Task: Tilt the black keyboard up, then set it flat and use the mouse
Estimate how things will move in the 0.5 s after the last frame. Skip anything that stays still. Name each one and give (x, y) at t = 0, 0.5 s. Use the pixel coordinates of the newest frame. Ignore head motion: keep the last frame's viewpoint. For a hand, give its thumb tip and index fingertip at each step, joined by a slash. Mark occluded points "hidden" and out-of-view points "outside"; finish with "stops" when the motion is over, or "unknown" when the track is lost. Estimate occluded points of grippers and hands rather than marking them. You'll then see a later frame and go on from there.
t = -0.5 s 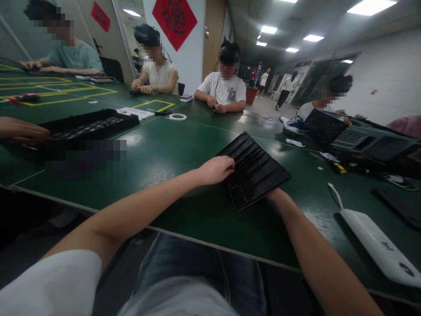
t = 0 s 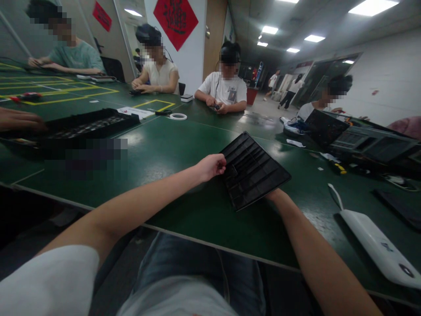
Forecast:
left hand: (226, 160)/(227, 165) (236, 168)/(229, 164)

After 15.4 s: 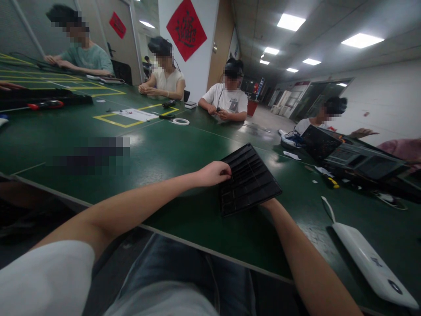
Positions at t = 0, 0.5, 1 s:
black keyboard: (248, 179) (248, 179) (239, 167)
left hand: (229, 179)/(230, 178) (232, 181)/(230, 174) (223, 170)/(219, 167)

